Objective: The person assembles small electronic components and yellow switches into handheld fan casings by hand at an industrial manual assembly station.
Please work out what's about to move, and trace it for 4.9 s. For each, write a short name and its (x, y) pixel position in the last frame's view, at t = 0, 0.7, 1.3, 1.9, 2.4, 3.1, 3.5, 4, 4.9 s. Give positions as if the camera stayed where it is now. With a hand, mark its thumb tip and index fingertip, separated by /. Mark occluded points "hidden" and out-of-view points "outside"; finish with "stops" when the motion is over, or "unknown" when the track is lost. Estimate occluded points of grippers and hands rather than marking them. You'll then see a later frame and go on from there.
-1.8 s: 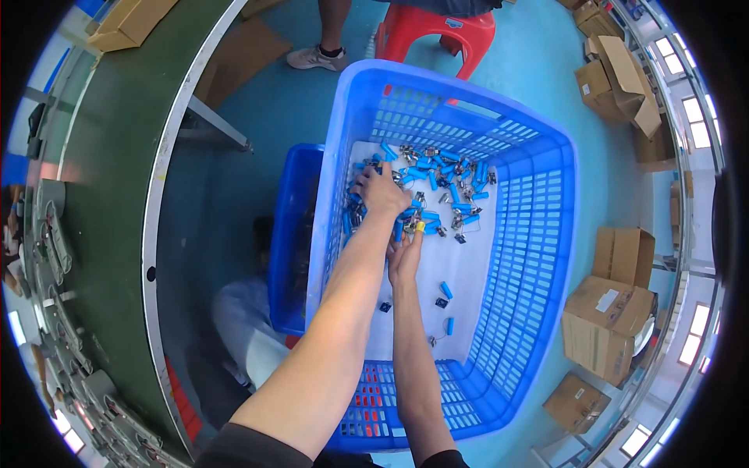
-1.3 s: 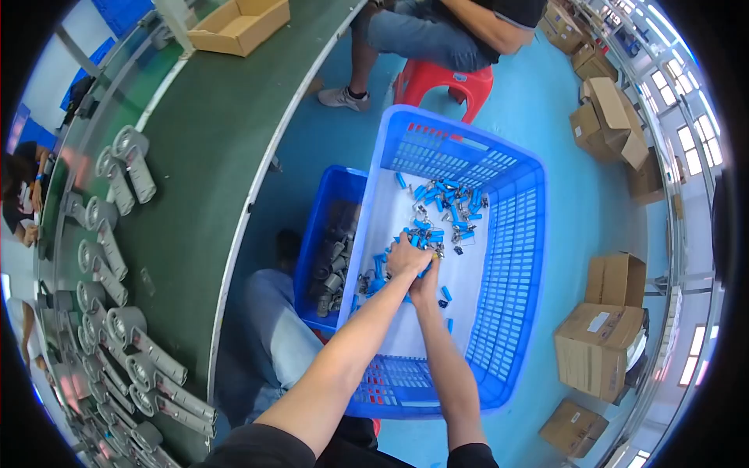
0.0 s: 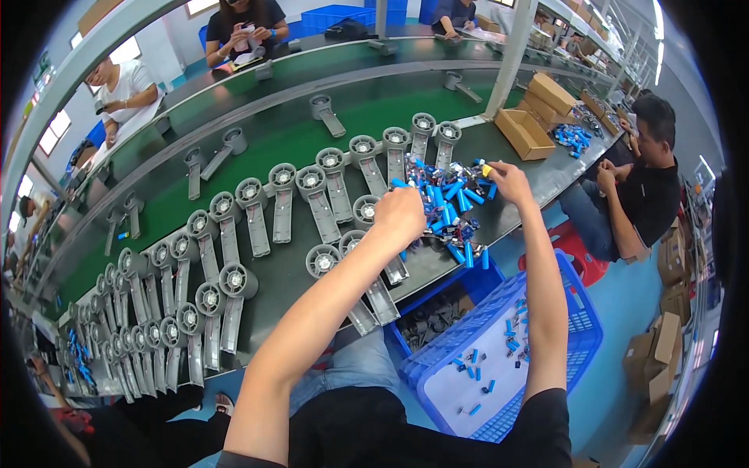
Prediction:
gray fan casing: (112, 230) (112, 230) (112, 230) (112, 230) (101, 239) (86, 216) (243, 286) (271, 292) (289, 296)
blue battery with circuit board: hidden hidden (471, 195) (464, 147) (404, 255) (403, 263) (324, 291) (294, 323) (301, 316)
left hand: (423, 216)/(407, 206) (306, 297)/(295, 278) (278, 328)/(276, 311) (160, 309)/(157, 299) (117, 232)/(110, 237) (80, 240)/(78, 237) (243, 354)/(231, 335) (278, 347)/(264, 328) (291, 317)/(289, 311)
right hand: (488, 171)/(490, 162) (470, 238)/(483, 220) (477, 188)/(478, 182) (481, 150)/(476, 138) (430, 233)/(427, 224) (421, 246)/(427, 231) (333, 300)/(329, 266) (305, 331)/(297, 316) (322, 321)/(313, 304)

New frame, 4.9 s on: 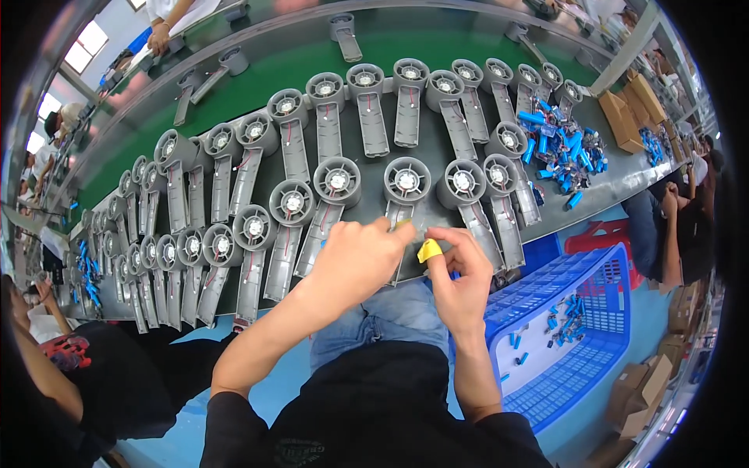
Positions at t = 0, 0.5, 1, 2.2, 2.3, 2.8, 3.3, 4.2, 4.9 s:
gray fan casing: (403, 201) (403, 201) (403, 201) (403, 201) (403, 201) (403, 201) (403, 201) (399, 208) (287, 44)
blue battery with circuit board: (410, 243) (379, 212) (365, 212) (386, 226) (387, 226) (388, 229) (391, 233) (397, 207) (219, 101)
left hand: (395, 243)/(396, 235) (395, 208)/(387, 206) (384, 209)/(377, 214) (381, 241)/(376, 227) (382, 241)/(377, 226) (381, 244)/(377, 227) (380, 244)/(381, 229) (385, 216)/(390, 199) (215, 61)/(214, 62)
right hand: (434, 254)/(431, 231) (401, 225)/(402, 208) (401, 221)/(403, 205) (401, 233)/(402, 216) (402, 234)/(402, 217) (401, 234)/(405, 220) (403, 232)/(406, 223) (419, 261)/(429, 224) (323, 56)/(324, 50)

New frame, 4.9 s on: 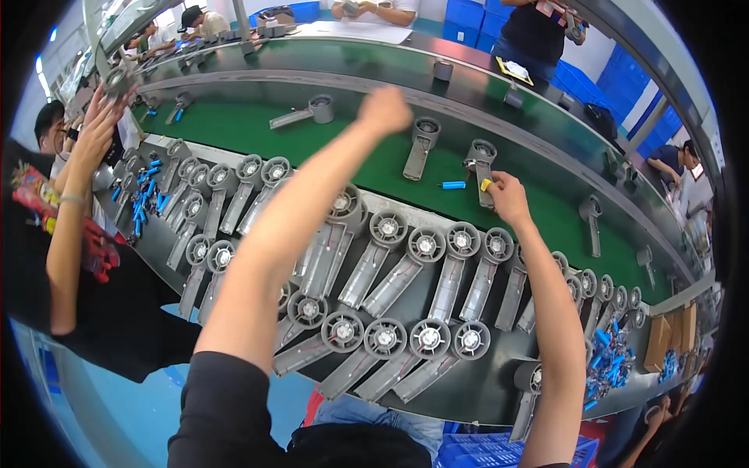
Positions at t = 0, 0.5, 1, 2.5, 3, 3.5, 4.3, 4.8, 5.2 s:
gray fan casing: (482, 167) (478, 242) stops
gray fan casing: (307, 113) (299, 104) (454, 208) (495, 383) stops
blue battery with circuit board: hidden hidden (606, 346) (453, 399) (462, 390) (474, 388) (470, 392) (471, 393) (465, 396)
left hand: (396, 113)/(392, 111) (286, 108)/(285, 103) (373, 259)/(408, 218) (464, 395)/(478, 377) (472, 387)/(476, 376) (463, 390)/(471, 377) (462, 392)/(473, 381) stops
right hand: (489, 182)/(489, 173) (569, 234)/(568, 218) (607, 351)/(611, 338) (481, 405)/(488, 393) (475, 391)/(484, 385) (474, 389)/(485, 383) (476, 390)/(488, 386) (474, 389)/(489, 387) (469, 393)/(487, 389)

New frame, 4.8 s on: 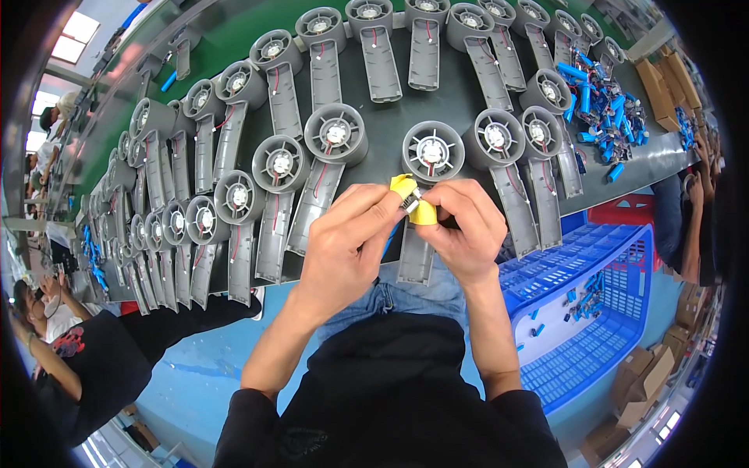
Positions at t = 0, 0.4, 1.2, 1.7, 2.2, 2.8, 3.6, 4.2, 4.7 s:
gray fan casing: (426, 181) (426, 181) (413, 190) (126, 40) (110, 87) stops
gray fan casing: (147, 75) (147, 75) (147, 75) (147, 75) (127, 96) (70, 90) (420, 170) (423, 173) (427, 176)
blue battery with circuit board: (404, 212) (397, 221) (386, 209) (67, 104) (102, 119) stops
blue battery with circuit board: hidden hidden hidden hidden hidden (594, 77) (617, 93) (653, 90) (473, 198)
left hand: (395, 215)/(401, 194) (392, 216)/(401, 195) (385, 192)/(393, 174) (184, 23)/(196, 23) (143, 111)/(127, 114) (71, 156)/(71, 134) (423, 250)/(401, 212) (416, 265)/(396, 228) (444, 218)/(451, 151)
right hand: (418, 205)/(431, 191) (415, 213)/(428, 195) (424, 251)/(433, 215) (228, 26)/(237, 24) (235, 25)/(252, 23) (602, 78)/(598, 74) (623, 103)/(626, 83) (665, 95)/(650, 78) (526, 177)/(461, 119)

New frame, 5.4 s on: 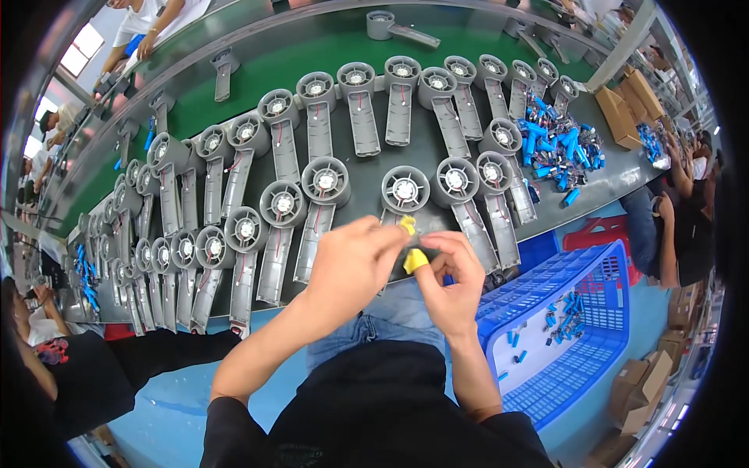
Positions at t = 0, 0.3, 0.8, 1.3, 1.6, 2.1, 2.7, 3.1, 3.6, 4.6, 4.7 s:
gray fan casing: (400, 211) (400, 211) (400, 211) (400, 211) (400, 211) (400, 211) (400, 211) (400, 211) (400, 211) (385, 218) (387, 220)
blue battery with circuit board: (404, 239) (370, 222) (371, 223) (372, 237) (383, 238) (382, 232) (383, 231) (381, 237) (380, 242) (362, 235) (370, 218)
left hand: (396, 246)/(406, 232) (403, 216)/(404, 215) (378, 235)/(368, 198) (377, 238)/(375, 215) (373, 248)/(385, 224) (369, 243)/(379, 222) (373, 241)/(381, 221) (370, 246)/(377, 231) (366, 247)/(377, 231) (366, 233)/(377, 218) (365, 220)/(377, 204)
right hand: (421, 260)/(423, 241) (404, 229)/(411, 210) (402, 224)/(407, 211) (397, 234)/(402, 220) (398, 234)/(402, 220) (397, 234)/(400, 219) (396, 233)/(401, 218) (391, 240)/(401, 225) (391, 238)/(400, 229) (402, 277)/(407, 250) (414, 275)/(414, 250)

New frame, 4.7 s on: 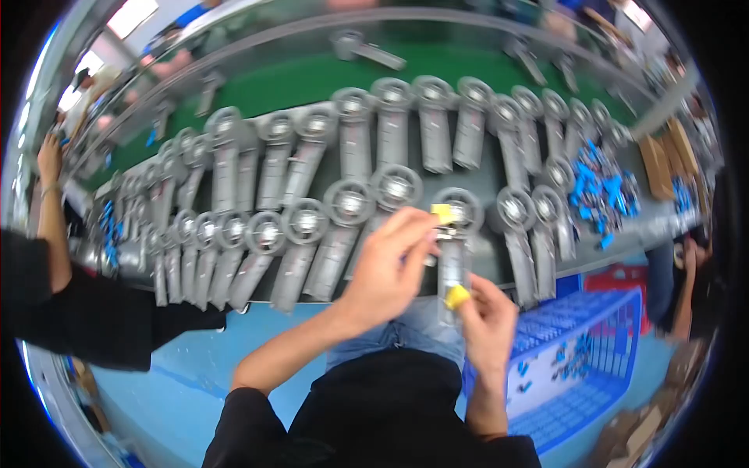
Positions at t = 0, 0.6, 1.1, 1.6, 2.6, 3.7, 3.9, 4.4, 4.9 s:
gray fan casing: (454, 240) (261, 52) (241, 70) stops
gray fan casing: (211, 91) (211, 91) (192, 92) (314, 118) (474, 228) stops
blue battery with circuit board: (438, 235) (232, 69) (223, 92) stops
blue battery with circuit board: hidden hidden hidden (596, 204) (617, 178) (617, 211) (614, 216) (625, 238) (473, 262)
left hand: (429, 235)/(441, 222) (258, 56)/(267, 54) (186, 106)/(183, 102) (239, 211)/(246, 175) (428, 272)/(416, 252) (606, 218)/(605, 206) (599, 224)/(601, 215) (602, 182)/(597, 169) (515, 208)/(516, 202)
right hand: (458, 293)/(461, 270) (296, 69)/(299, 73) (361, 65)/(367, 62) (604, 201)/(601, 194) (621, 191)/(623, 164) (617, 221)/(627, 197) (617, 222)/(627, 199) (630, 239)/(639, 220) (555, 263)/(571, 229)

